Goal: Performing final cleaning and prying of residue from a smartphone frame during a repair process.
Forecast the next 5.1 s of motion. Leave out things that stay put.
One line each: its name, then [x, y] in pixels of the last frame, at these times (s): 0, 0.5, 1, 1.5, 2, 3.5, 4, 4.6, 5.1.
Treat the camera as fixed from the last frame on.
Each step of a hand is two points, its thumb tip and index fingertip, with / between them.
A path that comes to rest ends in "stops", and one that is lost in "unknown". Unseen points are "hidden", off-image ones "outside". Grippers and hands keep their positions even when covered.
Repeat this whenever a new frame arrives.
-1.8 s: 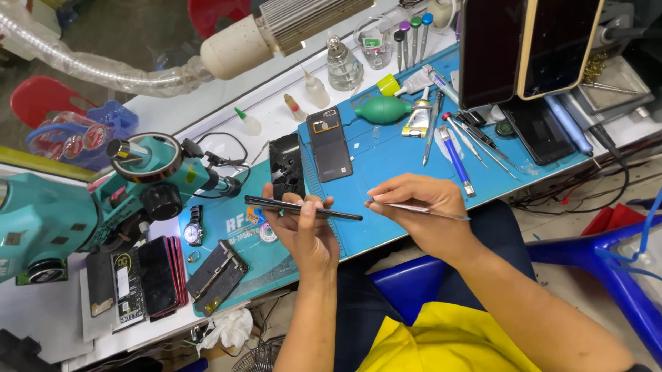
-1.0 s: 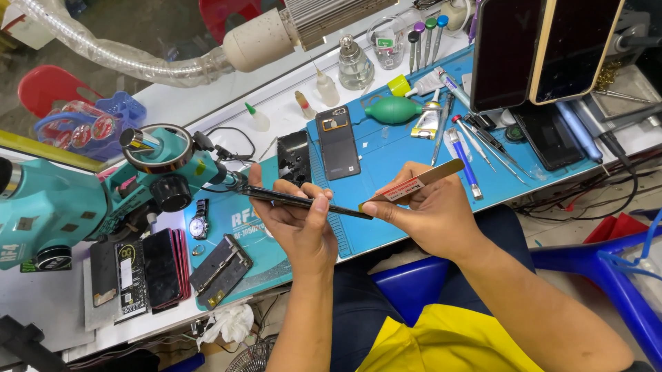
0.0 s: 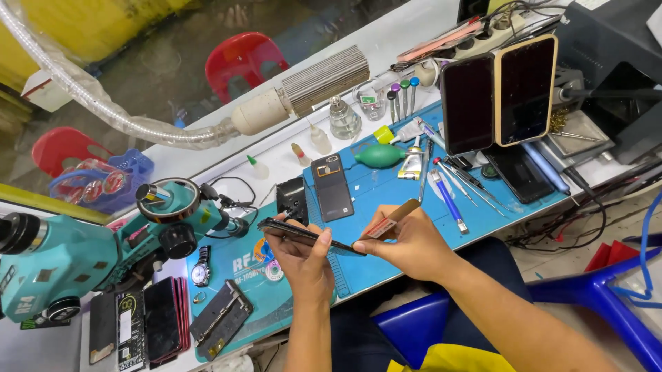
black smartphone: [308, 237] [320, 229] [320, 233] [309, 225] [306, 234] [354, 231] [331, 234] stops
flat metal pry tool with red label: [391, 220] [379, 213] [369, 224] [416, 210] [404, 218] stops
left hand: [328, 231]/[284, 220] [334, 228]/[296, 202] [332, 229]/[303, 203] [311, 219]/[277, 209] [311, 226]/[277, 224] [367, 241]/[323, 205] [332, 241]/[333, 213] [348, 249]/[326, 206] [348, 246]/[329, 211]
right hand: [359, 246]/[366, 241] [357, 246]/[371, 235] [351, 246]/[359, 241] [430, 210]/[434, 190] [345, 224]/[343, 230] [361, 233]/[359, 227] [362, 268]/[356, 253] [380, 265]/[371, 257] [376, 263]/[363, 249]

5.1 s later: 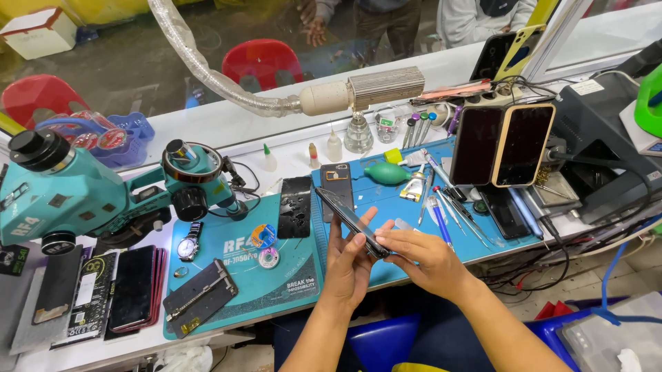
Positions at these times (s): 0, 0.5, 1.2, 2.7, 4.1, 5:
black smartphone: [352, 222] [351, 224] [336, 259] [361, 225] [343, 235] [334, 232]
flat metal pry tool with red label: [403, 225] [403, 225] [417, 234] [420, 230] [413, 209] [372, 218]
left hand: [363, 236]/[345, 205] [357, 241]/[354, 210] [312, 279]/[355, 234] [381, 247]/[340, 206] [371, 240]/[320, 227] [371, 238]/[320, 226]
right hand: [385, 257]/[378, 240] [391, 253]/[379, 246] [423, 233]/[416, 231] [386, 250]/[376, 244] [410, 226]/[412, 226] [346, 218]/[358, 221]

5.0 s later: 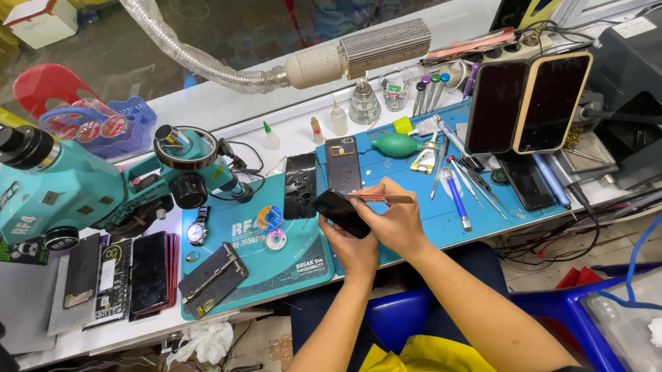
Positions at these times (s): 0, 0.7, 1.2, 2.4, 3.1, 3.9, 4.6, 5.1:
black smartphone: [342, 213] [342, 210] [349, 211] [345, 228] [378, 232] stops
flat metal pry tool with red label: [381, 198] [385, 206] [397, 232] [398, 166] [420, 177] [452, 194] stops
black phone rear frame: hidden hidden [351, 207] [351, 166] stops
left hand: [381, 218]/[328, 207] [378, 218]/[330, 203] [371, 223]/[336, 203] [344, 233]/[348, 207] [382, 237]/[366, 204] [385, 240]/[370, 209] [382, 240]/[367, 207] [379, 238]/[361, 204]
right hand: [353, 200]/[365, 203] [366, 194]/[371, 203] [390, 226]/[377, 219] [390, 174]/[382, 178] [440, 200]/[451, 194] [395, 210]/[392, 212] [398, 209]/[394, 214] [398, 207]/[392, 206]

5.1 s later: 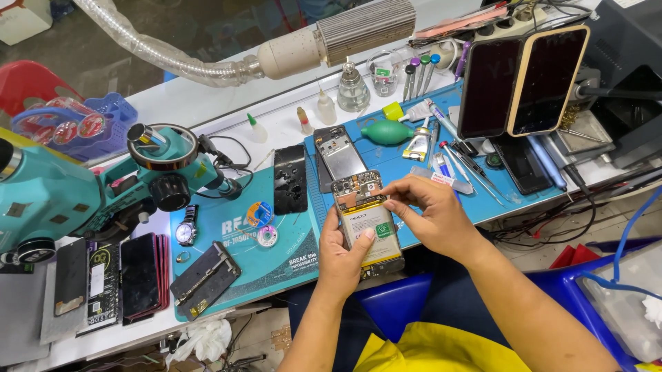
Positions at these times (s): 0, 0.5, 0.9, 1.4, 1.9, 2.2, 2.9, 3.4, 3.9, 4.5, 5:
left hand: [370, 229]/[351, 196] [377, 236]/[363, 201] [376, 232]/[359, 200] [373, 230]/[354, 198] [374, 230]/[357, 198] [378, 230]/[361, 197] [380, 232]/[361, 200] [378, 232]/[359, 201] [380, 233]/[360, 201] stops
right hand: [388, 198]/[382, 197] [395, 202]/[386, 208] [388, 202]/[385, 202] [389, 203]/[387, 194] [388, 204]/[392, 188] [387, 197]/[395, 184] [387, 202]/[399, 189] [383, 205]/[388, 197] [387, 204]/[385, 198] [388, 206]/[391, 182] [386, 211]/[386, 188]

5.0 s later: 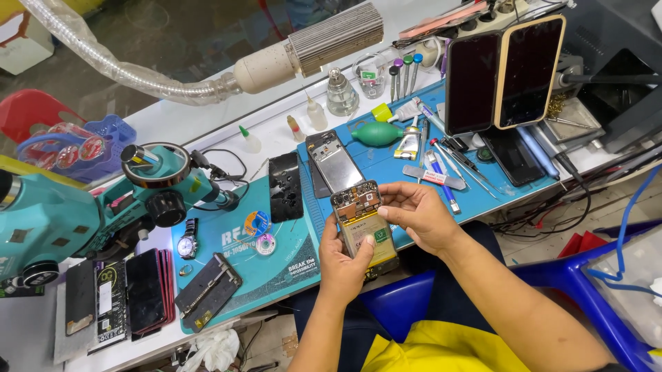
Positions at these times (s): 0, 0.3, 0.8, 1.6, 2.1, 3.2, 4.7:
black smartphone: [365, 228] [368, 234] [342, 220] [323, 207] [318, 203] [372, 246] [299, 224]
white charging cable: hidden hidden hidden hidden [584, 240] [475, 250] [358, 265]
left hand: [371, 240]/[354, 207] [375, 242]/[357, 210] [346, 222]/[329, 196] [290, 208]/[328, 186] [281, 205]/[319, 180] [349, 237]/[388, 222] [276, 227]/[303, 200]
right hand: [377, 213]/[376, 190] [381, 215]/[388, 205] [465, 268]/[463, 273] [577, 189]/[589, 209] [529, 267]/[535, 277] [467, 258]/[480, 279] [370, 280]/[368, 273]

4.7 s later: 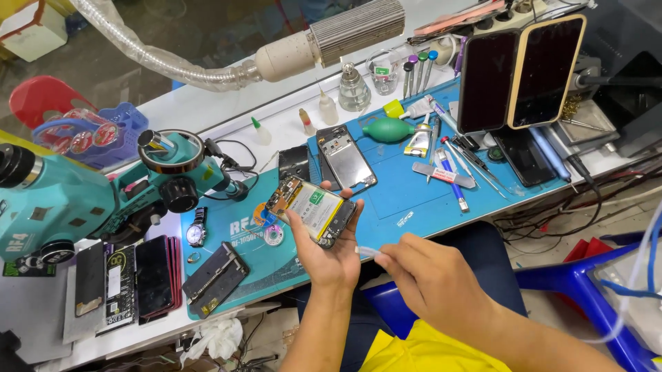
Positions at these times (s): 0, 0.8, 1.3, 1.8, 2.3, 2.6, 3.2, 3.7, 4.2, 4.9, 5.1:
black smartphone: [311, 211] [299, 214] [303, 214] [339, 191] [363, 176] stops
white charging cable: [370, 252] [366, 234] [366, 234] [534, 264] [422, 261] stops
left hand: [288, 213]/[315, 188] [288, 223]/[312, 191] [296, 220]/[318, 193] [345, 205]/[312, 183] [358, 206]/[323, 174] [360, 208]/[336, 180] [364, 210]/[349, 185] stops
right hand: [382, 266]/[379, 261] [372, 242]/[379, 242] [372, 244]/[375, 238] [377, 215]/[366, 202] [387, 206]/[381, 188] [389, 206]/[382, 188] stops

